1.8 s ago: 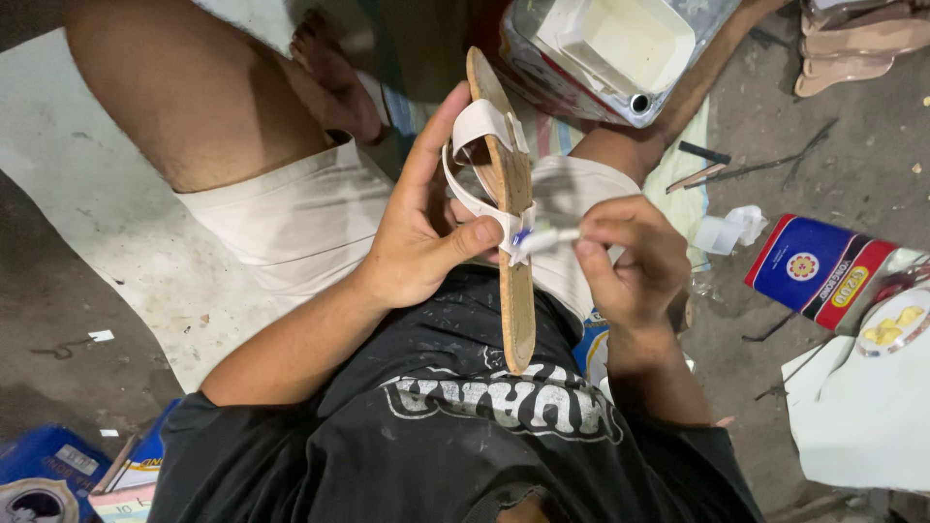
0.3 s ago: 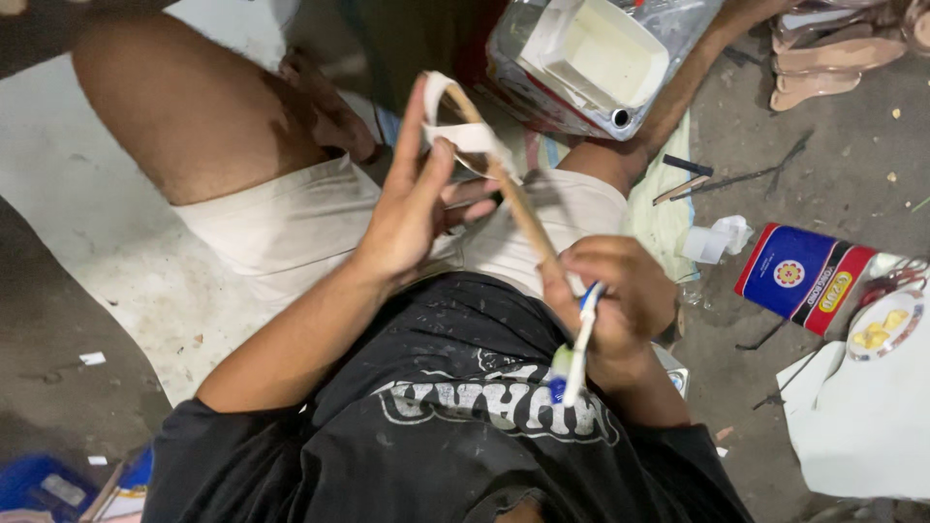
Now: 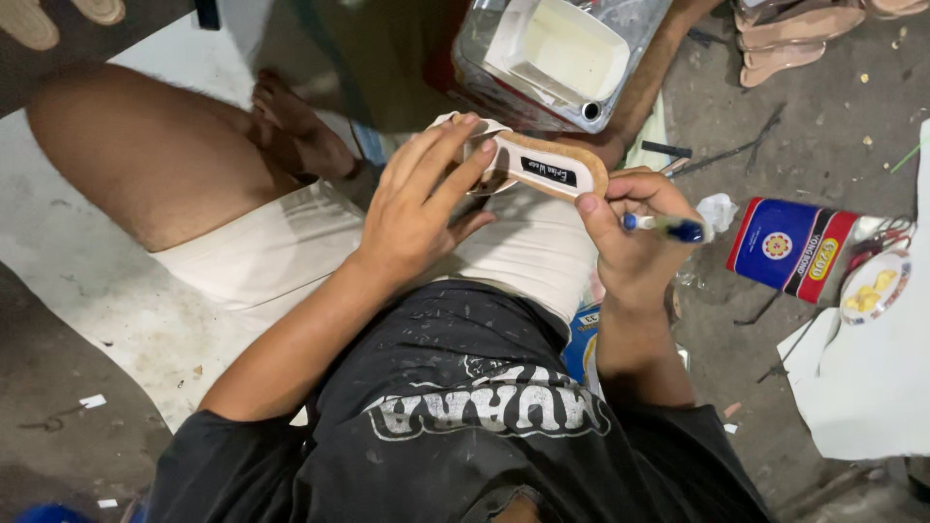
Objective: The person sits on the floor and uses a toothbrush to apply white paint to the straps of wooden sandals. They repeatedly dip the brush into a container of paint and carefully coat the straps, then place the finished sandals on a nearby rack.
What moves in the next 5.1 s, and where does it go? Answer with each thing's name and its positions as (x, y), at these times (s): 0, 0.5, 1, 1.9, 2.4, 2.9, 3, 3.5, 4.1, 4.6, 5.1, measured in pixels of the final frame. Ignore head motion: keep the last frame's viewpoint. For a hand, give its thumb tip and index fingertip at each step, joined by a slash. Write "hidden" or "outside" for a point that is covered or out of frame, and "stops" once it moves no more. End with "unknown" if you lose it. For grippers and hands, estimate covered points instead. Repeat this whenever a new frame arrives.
white and blue toothbrush: (661, 225) (628, 79) (609, 157) (514, 264) (525, 282) (582, 163) (574, 163) (576, 182) (562, 211) (582, 204) (533, 253)
tan sandal with white straps: (520, 160) (472, 141) (432, 201) (453, 194) (457, 185) (490, 213) (492, 224) (494, 231) (479, 239) (466, 209) (469, 195)
left hand: (480, 219)/(481, 147) (484, 205)/(433, 108) (460, 209)/(414, 182) (461, 196)/(441, 198) (470, 192)/(445, 171) (457, 270)/(484, 193) (459, 279)/(489, 204) (459, 288)/(495, 212) (447, 267)/(490, 186) (438, 245)/(459, 153) (442, 235)/(453, 144)
right hand: (586, 199)/(605, 191) (628, 86)/(629, 74) (617, 170)/(619, 156) (516, 264)/(519, 251) (526, 272)/(527, 261) (584, 183)/(597, 163) (579, 179)/(594, 161) (577, 186)/(587, 176) (572, 205)/(575, 197) (583, 212)/(585, 200) (549, 246)/(548, 233)

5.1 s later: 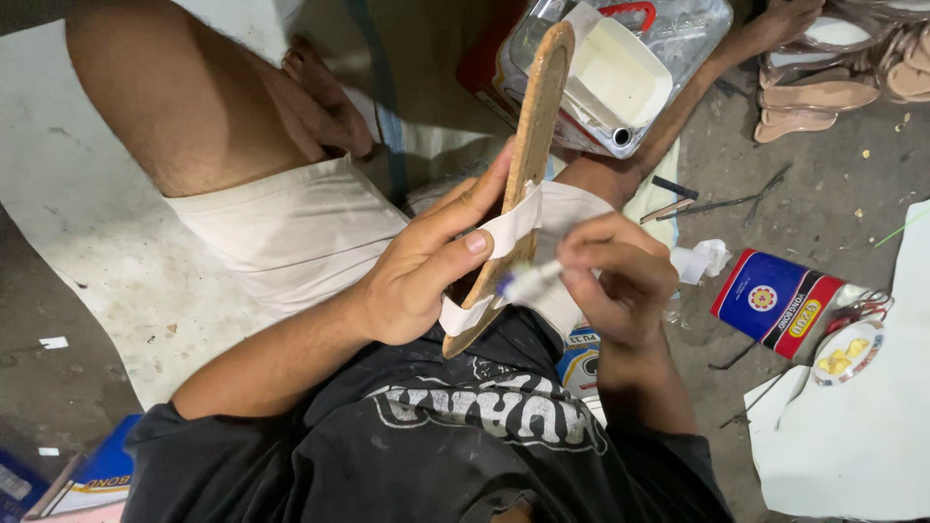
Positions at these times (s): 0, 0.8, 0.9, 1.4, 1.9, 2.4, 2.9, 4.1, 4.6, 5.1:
white and blue toothbrush: (561, 267) (638, 143) (628, 178) (542, 240) (560, 219) (558, 239) (540, 254) (738, 177) (645, 179) (590, 181)
tan sandal with white straps: (514, 203) (452, 162) (460, 164) (491, 174) (492, 184) (500, 173) (489, 175) (571, 219) outside hidden
left hand: (483, 238)/(504, 152) (424, 147)/(448, 155) (433, 151)/(457, 159) (467, 183)/(487, 191) (472, 190)/(495, 195) (482, 195)/(500, 200) (466, 182)/(487, 185) (506, 273)/(513, 195) outside outside
right hand: (577, 262)/(579, 250) (665, 162)/(670, 150) (635, 191)/(641, 176) (546, 239)/(553, 225) (563, 224)/(574, 215) (560, 247)/(567, 235) (546, 247)/(556, 237) (621, 232)/(645, 200) (606, 182)/(603, 179) (540, 186)/(555, 188)

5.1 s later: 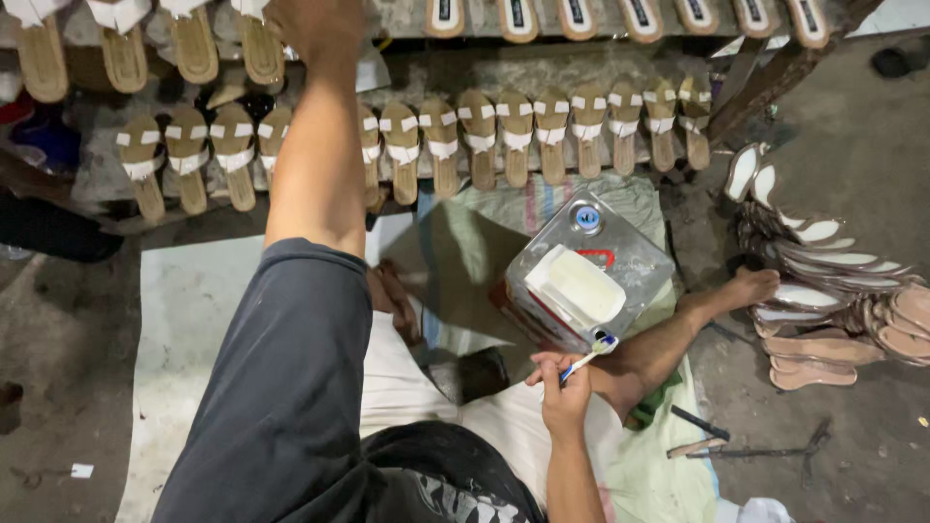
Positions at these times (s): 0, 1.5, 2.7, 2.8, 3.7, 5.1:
white and blue toothbrush: (586, 360) (605, 315) (633, 335) (610, 340) (550, 347) (559, 346)
tan sandal with white straps: (445, 12) (563, 289) (492, 307) (495, 308) (509, 294) (522, 335)
left hand: (363, 1)/outside (516, 363)/(520, 392) (503, 346)/(477, 286) (505, 348)/(480, 289) (514, 351)/(506, 329) (507, 394)/(521, 303)
right hand: (548, 359)/(560, 363) (555, 350)/(560, 310) (638, 339)/(641, 333) (616, 351)/(618, 342) (553, 354)/(557, 345) (563, 346)/(567, 334)

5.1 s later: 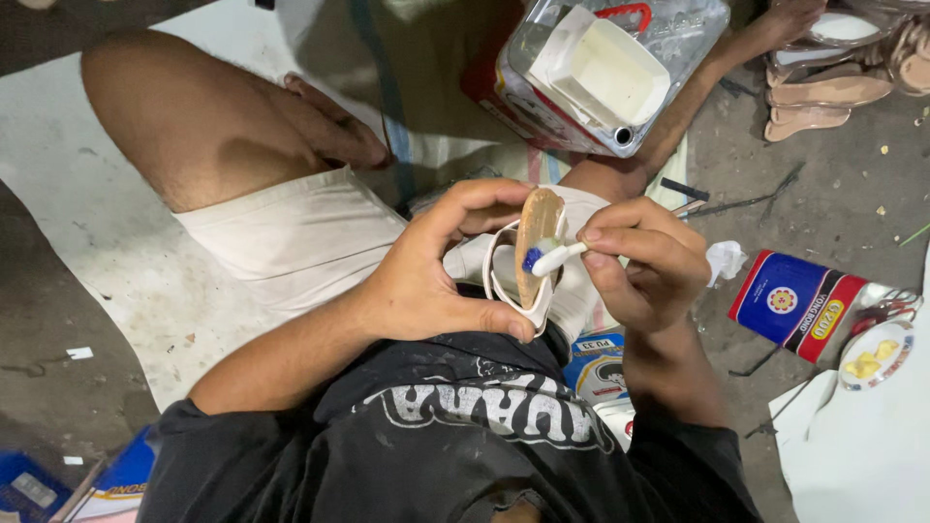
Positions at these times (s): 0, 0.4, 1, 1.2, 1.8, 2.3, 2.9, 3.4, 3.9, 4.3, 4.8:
white and blue toothbrush: (584, 247) (599, 254) (593, 243) (593, 252) (590, 274) (595, 266) (594, 265) (610, 264) (574, 234) (649, 106) (608, 190)
tan sandal with white straps: (535, 259) (533, 261) (532, 263) (530, 265) (521, 261) (519, 245) (519, 247) (479, 202) (477, 142) (469, 172) (496, 185)
left hand: (520, 338)/(524, 194) (517, 335)/(522, 186) (519, 330)/(526, 188) (517, 327)/(524, 185) (490, 291)/(504, 149) (500, 288)/(491, 148) (494, 287)/(492, 136) (409, 183)/(437, 71) (465, 193)/(494, 125) (455, 177)/(477, 146) (481, 201)/(504, 175)
right hand: (589, 245)/(596, 232) (603, 244)/(611, 231) (594, 242)/(603, 228) (593, 250)/(602, 237) (597, 264)/(600, 254) (606, 258)/(611, 250) (600, 255)/(607, 246) (578, 280)/(573, 244) (550, 252)/(548, 223) (649, 110)/(653, 102) (614, 199)/(617, 184)

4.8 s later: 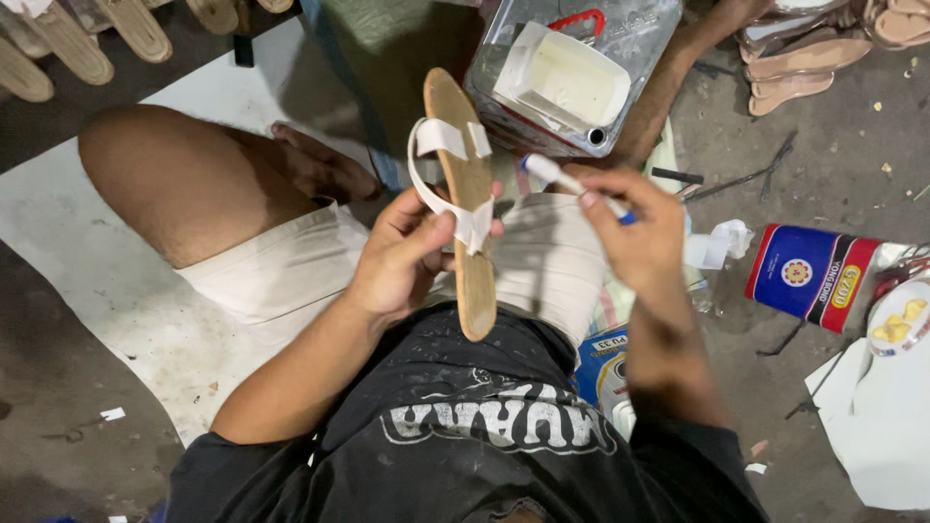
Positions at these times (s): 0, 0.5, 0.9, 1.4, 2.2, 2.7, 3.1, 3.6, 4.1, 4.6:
white and blue toothbrush: (578, 187) (539, 202) (547, 226) (542, 220) (542, 256) (547, 250) (545, 284) (640, 235) (607, 109) (617, 173)
tan sandal with white straps: (461, 200) (483, 226) (482, 219) (472, 211) (442, 193) (450, 200) (445, 202) (498, 163) (462, 164) (429, 210)
left hand: (446, 219)/(469, 188) (469, 248)/(491, 209) (462, 240)/(489, 209) (458, 231)/(487, 193) (436, 218)/(454, 175) (451, 227)/(470, 186) (427, 207)/(457, 170) (488, 244)/(467, 212) (475, 222)/(437, 165) (454, 224)/(422, 194)
right hand: (586, 196)/(587, 180) (544, 209)/(548, 195) (547, 228)/(552, 216) (547, 223)/(553, 214) (549, 258)/(546, 244) (554, 250)/(553, 236) (547, 285)/(549, 269) (579, 210)/(598, 204) (617, 121)/(618, 108) (624, 180)/(628, 167)

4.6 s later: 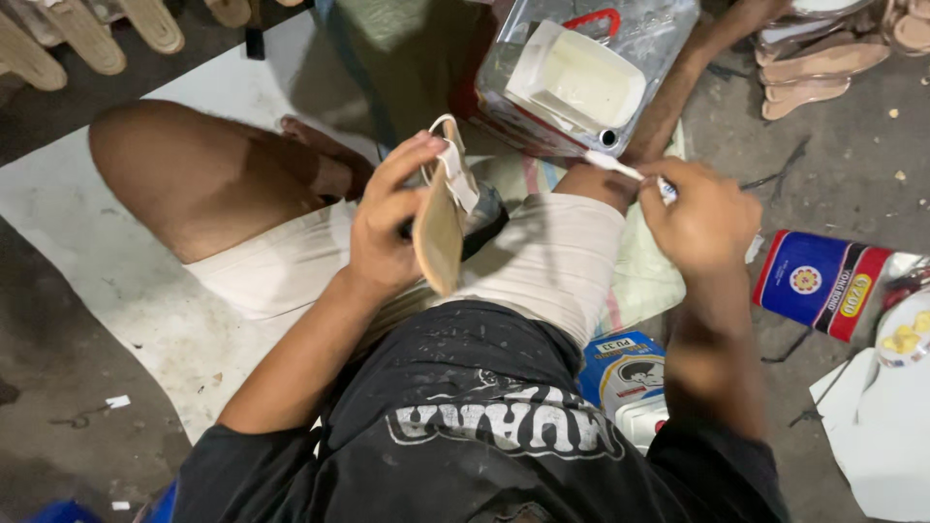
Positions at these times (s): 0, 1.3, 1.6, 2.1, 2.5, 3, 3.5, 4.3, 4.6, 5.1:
white and blue toothbrush: (634, 174) (531, 283) (548, 246) (571, 195) (585, 197) (567, 218) (563, 252) (550, 239) (637, 120) (670, 136)
tan sandal with white straps: (443, 206) (463, 198) (490, 213) (504, 249) (507, 255) (479, 256) (476, 258) (482, 206) (453, 203) (438, 186)
left hand: (468, 220)/(438, 189) (475, 209)/(449, 191) (493, 257)/(471, 189) (483, 304)/(499, 228) (480, 312)/(505, 217) (460, 295)/(489, 189) (458, 287)/(493, 191) (453, 244)/(471, 244) (420, 192)/(450, 193) (410, 179)/(430, 186)
right hand: (640, 182)/(645, 168) (531, 281)/(535, 266) (546, 251)/(553, 234) (574, 212)/(585, 190) (591, 204)/(598, 192) (574, 219)/(579, 208) (570, 244)/(577, 240) (566, 246)/(566, 234) (638, 129)/(643, 119) (644, 122)/(653, 115)

